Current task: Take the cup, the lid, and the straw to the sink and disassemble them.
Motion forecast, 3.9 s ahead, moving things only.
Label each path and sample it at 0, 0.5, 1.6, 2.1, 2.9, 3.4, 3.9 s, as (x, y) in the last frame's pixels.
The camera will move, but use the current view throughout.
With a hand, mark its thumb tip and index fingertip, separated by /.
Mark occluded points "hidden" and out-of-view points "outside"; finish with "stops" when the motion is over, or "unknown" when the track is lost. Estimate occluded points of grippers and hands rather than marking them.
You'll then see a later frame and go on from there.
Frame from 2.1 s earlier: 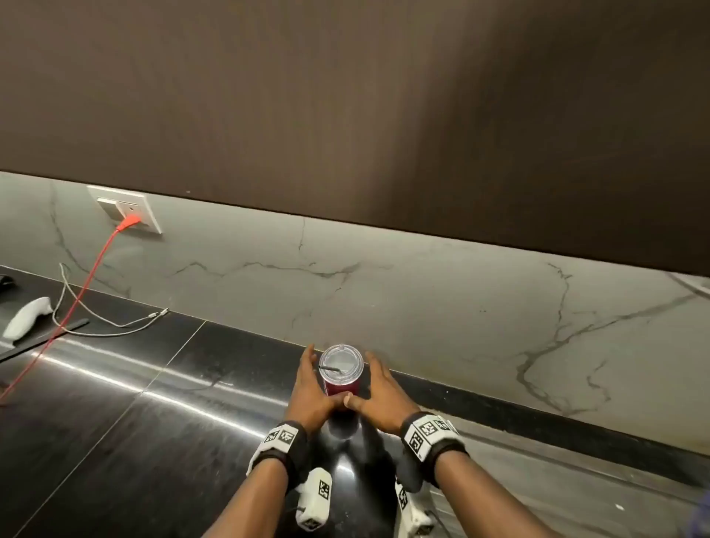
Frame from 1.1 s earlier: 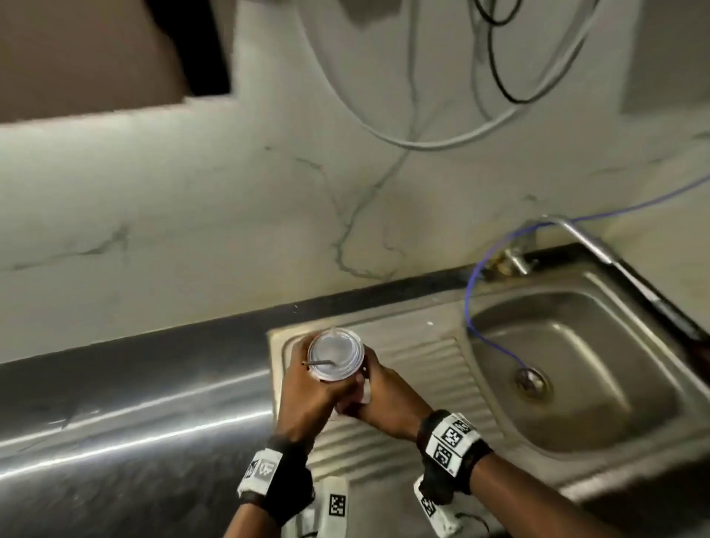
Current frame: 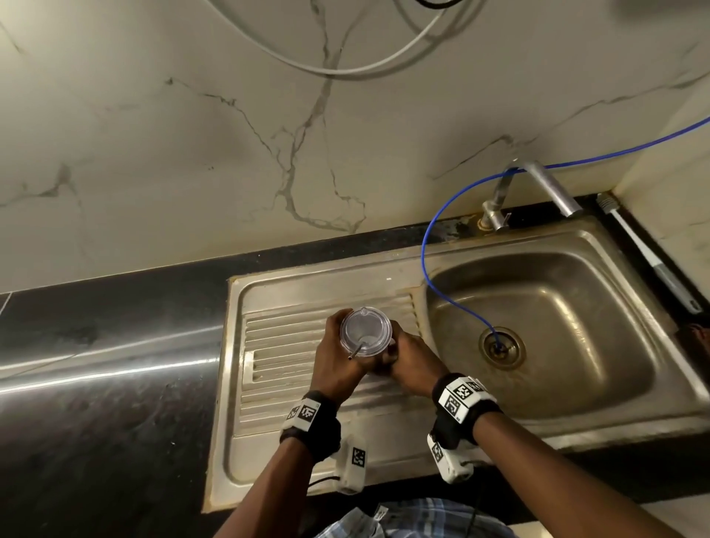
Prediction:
bent metal straw: (356, 351) (359, 360) (361, 362) (364, 363) (368, 360) (361, 353) (355, 351)
left hand: (394, 358)/(355, 313) (391, 362)/(355, 317) (376, 355)/(362, 328) (379, 358)/(361, 324) (383, 364)/(362, 331) (383, 364)/(365, 329) (391, 368)/(373, 333)
right hand: (367, 368)/(373, 321) (392, 373)/(385, 316) (349, 364)/(347, 313) (346, 365)/(353, 321) (350, 367)/(352, 320) (347, 364)/(351, 319) (348, 350)/(356, 319)

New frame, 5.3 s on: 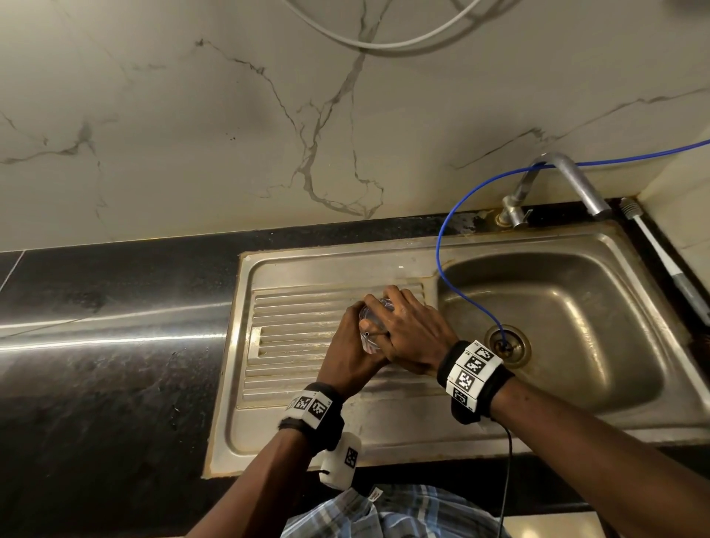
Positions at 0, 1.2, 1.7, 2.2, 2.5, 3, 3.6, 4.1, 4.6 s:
clear round plastic lid: (376, 321) (379, 289) (349, 277) (291, 321) (274, 355) (210, 388) (205, 386) (255, 373) (315, 364)
bent metal straw: (367, 331) (388, 273) (351, 268) (293, 332) (266, 308) (270, 322) (270, 352) stops
left hand: (399, 346)/(368, 301) (408, 307)/(373, 262) (369, 291)/(340, 259) (318, 334)/(286, 301) (295, 371)/(263, 336) (230, 403)/(202, 372) (220, 402)/(196, 370) (268, 384)/(248, 359) (304, 363)/(304, 354)
right hand: (365, 326)/(369, 300) (372, 270)/(388, 260) (339, 262)/(351, 264) (283, 298)/(288, 300) (254, 265)/(258, 269) (263, 292)/(257, 291) (276, 322)/(276, 317) (269, 357)/(267, 357) (331, 358)/(331, 359)

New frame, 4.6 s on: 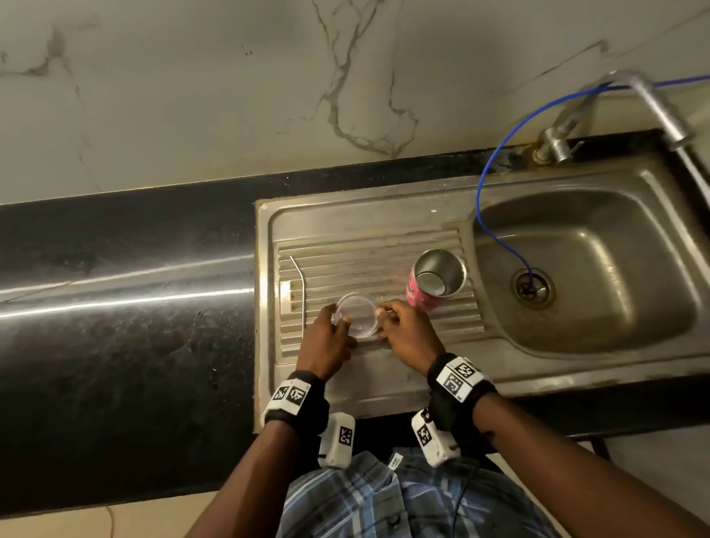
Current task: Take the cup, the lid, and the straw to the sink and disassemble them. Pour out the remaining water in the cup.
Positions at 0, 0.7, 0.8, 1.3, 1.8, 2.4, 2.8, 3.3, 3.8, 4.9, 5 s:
pink steel tumbler cup: (434, 281) (434, 281) (434, 281) (445, 280) (579, 293) (622, 299) (617, 298) (624, 293) (631, 294) (614, 280) (613, 280)
left hand: (347, 316)/(344, 307) (352, 312)/(337, 295) (362, 314)/(352, 297) (433, 344)/(429, 337) (512, 362)/(489, 313) (523, 374)/(488, 311) (522, 373)/(487, 310) (521, 373)/(486, 308) stops
right hand: (376, 309)/(374, 310) (449, 318)/(465, 300) (436, 319)/(468, 268) (429, 316)/(446, 259) (561, 327)/(584, 273) (609, 336)/(626, 277) (608, 334)/(623, 274) (617, 326)/(631, 269) (621, 326)/(628, 271) (615, 313)/(628, 261) (614, 311)/(626, 259)

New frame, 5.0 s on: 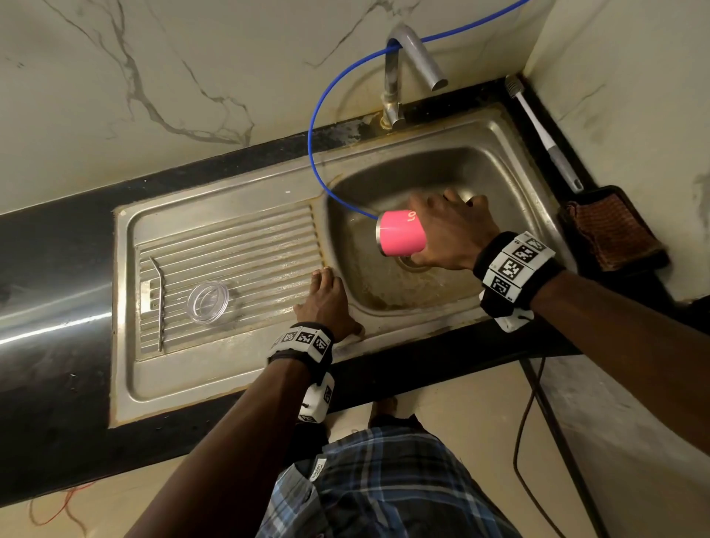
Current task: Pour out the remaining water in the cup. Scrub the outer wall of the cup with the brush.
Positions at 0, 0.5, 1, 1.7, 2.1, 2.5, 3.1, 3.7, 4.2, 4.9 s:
pink steel tumbler cup: (408, 233) (401, 244) (407, 251) (322, 250) (266, 244) (257, 251) stops
left hand: (363, 336)/(333, 280) (362, 336)/(333, 280) (362, 336)/(334, 281) (297, 272)/(297, 242) (226, 262)/(223, 211) (220, 264)/(217, 220) (230, 262)/(230, 230) (490, 320)/(497, 299) (520, 343)/(514, 332) (520, 339)/(527, 322)
right hand: (416, 262)/(422, 211) (397, 262)/(408, 221) (402, 276)/(417, 236) (314, 270)/(341, 233) (259, 276)/(275, 225) (250, 281)/(266, 232) (301, 275)/(325, 251) (500, 200)/(509, 204) (555, 148)/(564, 145) (564, 134)/(546, 153)

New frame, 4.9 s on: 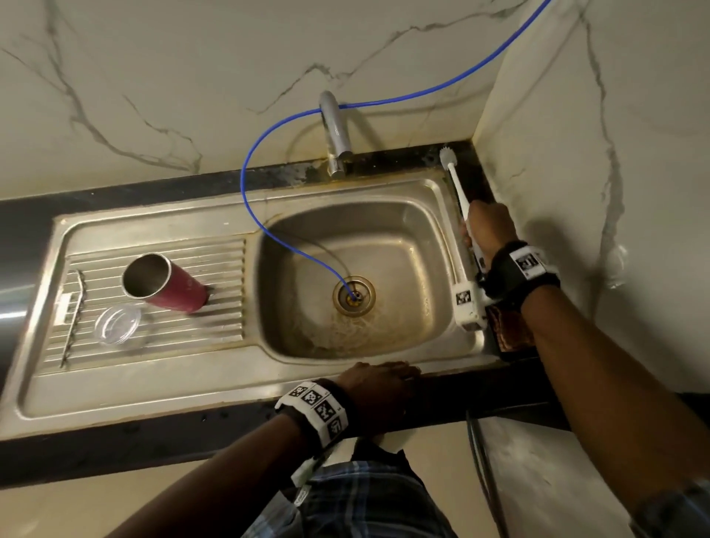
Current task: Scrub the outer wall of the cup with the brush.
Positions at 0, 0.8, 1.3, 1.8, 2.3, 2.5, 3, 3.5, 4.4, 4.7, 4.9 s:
pink steel tumbler cup: (166, 284) (166, 284) (156, 276) (114, 230) (124, 211) (127, 224) (112, 217) (84, 205) (47, 191) (74, 205) (37, 183)
white and grey bottle brush: (466, 216) (286, 322) (244, 331) (156, 266) (157, 267) (155, 259) (143, 275) (136, 272) (108, 292) (108, 271) (97, 299)
left hand: (405, 409)/(421, 392) (170, 331)/(167, 324) (159, 297)/(143, 262) (52, 197)/(105, 201) (55, 180)/(104, 185) (58, 186)/(110, 196) (40, 193)/(87, 194) outside/(54, 185) outside/(9, 164) outside/(42, 184) outside
right hand: (474, 213)/(460, 227) (279, 331)/(279, 338) (238, 339)/(233, 333) (143, 282)/(115, 236) (146, 289)/(123, 239) (142, 279)/(122, 229) (132, 303)/(102, 251) (121, 297)/(89, 245) (104, 329)/(53, 272) (97, 309)/(58, 248) (100, 344)/(45, 288)

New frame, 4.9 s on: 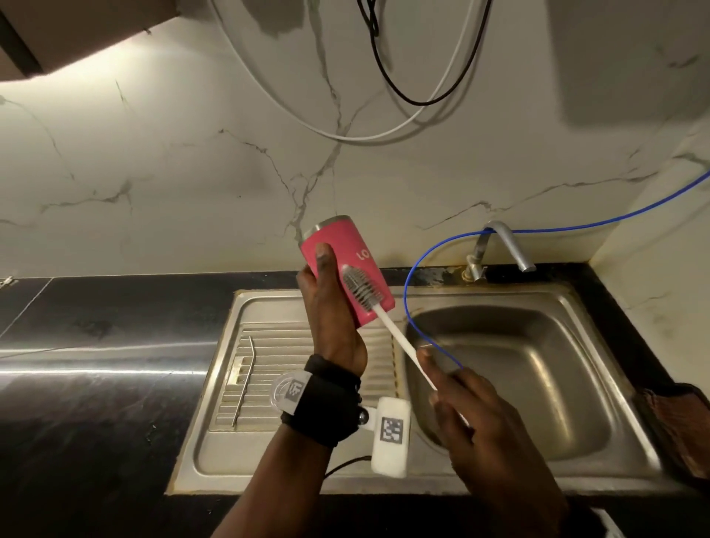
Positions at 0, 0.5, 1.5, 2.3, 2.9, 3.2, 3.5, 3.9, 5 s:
pink steel tumbler cup: (348, 272) (353, 278) (348, 275) (370, 294) (367, 294) (366, 292) (366, 296) (351, 284) (371, 294)
white and grey bottle brush: (419, 362) (424, 367) (442, 378) (447, 355) (428, 354) (419, 334) (420, 335) (425, 350) (431, 332)
left hand: (325, 253)/(332, 258) (324, 255)/(335, 263) (320, 254)/(337, 256) (364, 273)/(362, 271) (348, 256)/(361, 267) (344, 253)/(356, 265) (343, 259)/(359, 263) (328, 247)/(343, 256) (345, 261)/(377, 265)
right hand: (436, 398)/(423, 348) (440, 401)/(426, 351) (456, 413)/(449, 364) (454, 371)/(441, 342) (439, 372)/(422, 325) (432, 358)/(415, 312) (430, 356)/(415, 311) (433, 367)/(419, 322) (442, 350)/(430, 309)

